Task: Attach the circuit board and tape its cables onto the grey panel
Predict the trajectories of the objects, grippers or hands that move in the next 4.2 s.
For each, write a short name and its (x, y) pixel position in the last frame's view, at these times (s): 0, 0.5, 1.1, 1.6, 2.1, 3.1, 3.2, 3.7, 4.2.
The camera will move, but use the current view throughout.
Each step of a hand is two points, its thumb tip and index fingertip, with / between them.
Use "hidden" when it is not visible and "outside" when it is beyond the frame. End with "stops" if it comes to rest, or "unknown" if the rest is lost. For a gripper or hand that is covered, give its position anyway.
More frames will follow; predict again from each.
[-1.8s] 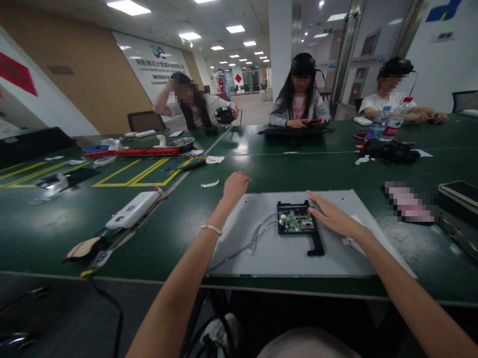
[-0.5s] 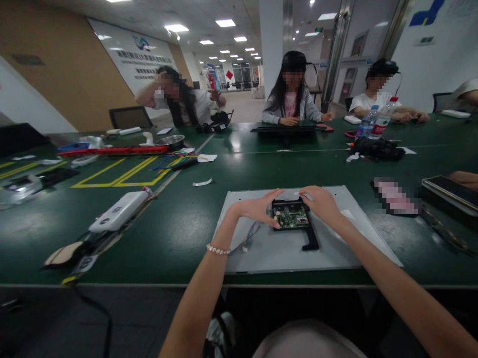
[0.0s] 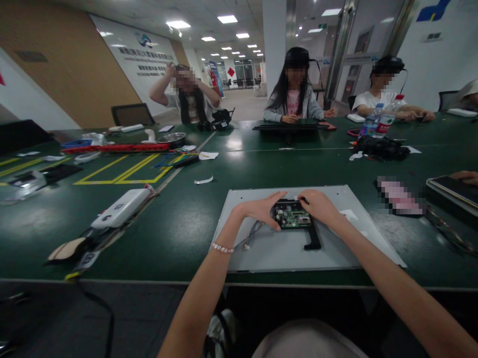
long white tape strip: (204, 181) (204, 181) (204, 181) (204, 181) (204, 181) (196, 183) (196, 183) (216, 199) (249, 225)
left hand: (279, 231)/(287, 192) (279, 232)/(287, 193) (328, 239)/(340, 227) (370, 295)/(379, 290) (361, 281)/(368, 277) (219, 184)/(216, 180) (221, 184)/(217, 180) (229, 190)/(226, 176) (264, 244)/(274, 233)
right hand: (302, 201)/(297, 201) (301, 202)/(295, 202) (222, 349)/(214, 324) outside outside (309, 242)/(299, 238) (310, 240)/(301, 237) (310, 241)/(301, 239) (293, 246)/(284, 243)

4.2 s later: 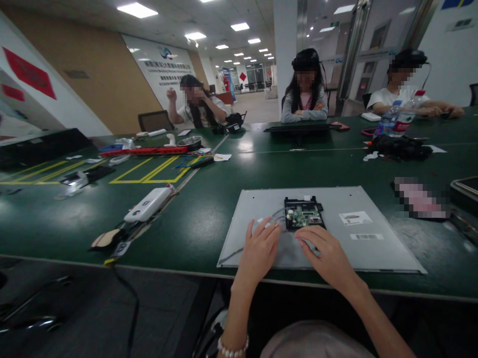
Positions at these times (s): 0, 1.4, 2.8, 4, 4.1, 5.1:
long white tape strip: (261, 221) (269, 224) (270, 224) (272, 229) (272, 229) (192, 212)
left hand: (275, 239)/(285, 229) (263, 235)/(268, 222) (271, 229)/(270, 220) (274, 230)/(269, 216) (274, 229)/(267, 215) (271, 228)/(265, 212)
right hand: (303, 242)/(295, 239) (285, 237)/(278, 238) (281, 263)/(275, 241) (287, 263)/(280, 242) (288, 263)/(280, 242) (399, 238)/(405, 224)

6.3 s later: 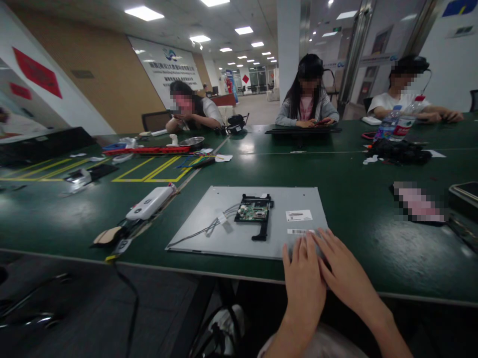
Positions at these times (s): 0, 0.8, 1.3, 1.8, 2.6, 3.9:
grey metal panel: (258, 220) (230, 214) stops
circuit board in black bracket: (253, 211) (253, 211) (253, 211) (222, 201) (217, 193) (221, 192)
long white tape strip: (221, 217) (221, 217) (221, 217) (221, 217) hidden (217, 175)
grey cable bundle: (214, 223) (214, 223) (214, 223) (214, 223) (193, 200) (190, 208)
left hand: (313, 262)/(313, 236) (272, 252)/(274, 228) (252, 244)/(255, 226) (229, 214)/(225, 201) (191, 204)/(190, 199) (225, 184)/(229, 182)
right hand: (320, 258)/(312, 235) (278, 250)/(271, 233) (266, 253)/(267, 234) stops

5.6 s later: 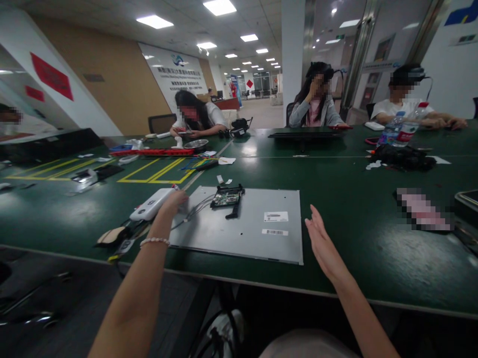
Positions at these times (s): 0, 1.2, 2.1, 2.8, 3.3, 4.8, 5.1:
grey metal panel: (239, 222) (252, 225) (275, 230) (302, 233) (309, 234) stops
circuit board in black bracket: (227, 198) (227, 198) (227, 198) (227, 198) (227, 198) (307, 224) (308, 224)
left hand: (191, 189)/(191, 192) (193, 199)/(194, 195) (207, 201)/(209, 199) (228, 206)/(229, 201) (245, 211)/(242, 201) (294, 242)/(299, 202) (295, 243)/(296, 201)
right hand: (308, 220)/(313, 207) (330, 208)/(325, 203) (376, 218)/(359, 210) (401, 222)/(388, 214) (385, 226)/(386, 215) (371, 235)/(375, 217) (370, 236)/(373, 217)

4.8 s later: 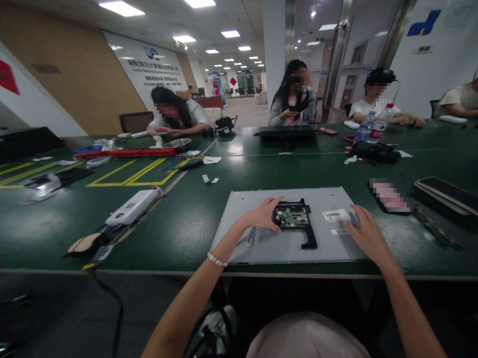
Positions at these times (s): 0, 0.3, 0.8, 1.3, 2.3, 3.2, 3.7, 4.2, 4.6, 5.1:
short white tape strip: (215, 180) (215, 180) (215, 180) (215, 180) (213, 178) (211, 178) (216, 178) (242, 183) (273, 188) (298, 185)
left hand: (280, 234)/(284, 196) (281, 235)/(281, 196) (281, 234)/(279, 197) (218, 181)/(219, 173) (212, 182)/(211, 185) (214, 182)/(213, 184) (214, 180)/(213, 183) (271, 192)/(274, 191) (274, 195)/(276, 194) (218, 181)/(214, 172)
right hand: (347, 221)/(350, 205) (347, 222)/(349, 206) (346, 223)/(348, 207) (345, 224)/(345, 209) (327, 205)/(322, 192) (307, 196)/(302, 190) (307, 197)/(303, 190) (294, 198)/(287, 187) (279, 196)/(272, 191) (298, 187)/(294, 188)

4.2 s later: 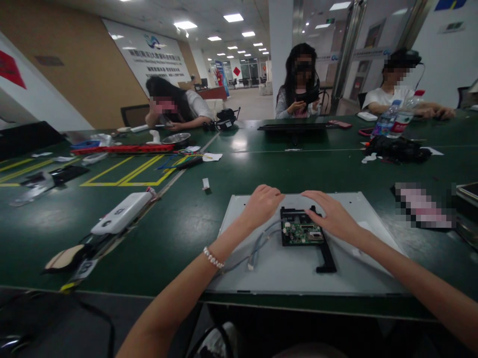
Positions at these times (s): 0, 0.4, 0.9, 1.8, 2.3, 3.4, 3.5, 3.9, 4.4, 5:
short white tape strip: (245, 190) (285, 202) (315, 196) (317, 202) (312, 206) (308, 207) stops
left hand: (280, 200)/(283, 199) (284, 206)/(287, 203) (218, 184)/(213, 173) (215, 192)/(217, 191) (247, 190)/(243, 183) (283, 247)/(293, 202) stops
right hand: (310, 211)/(300, 196) (291, 206)/(282, 200) (313, 195)/(308, 195) (311, 202)/(307, 202) (310, 207)/(306, 209) stops

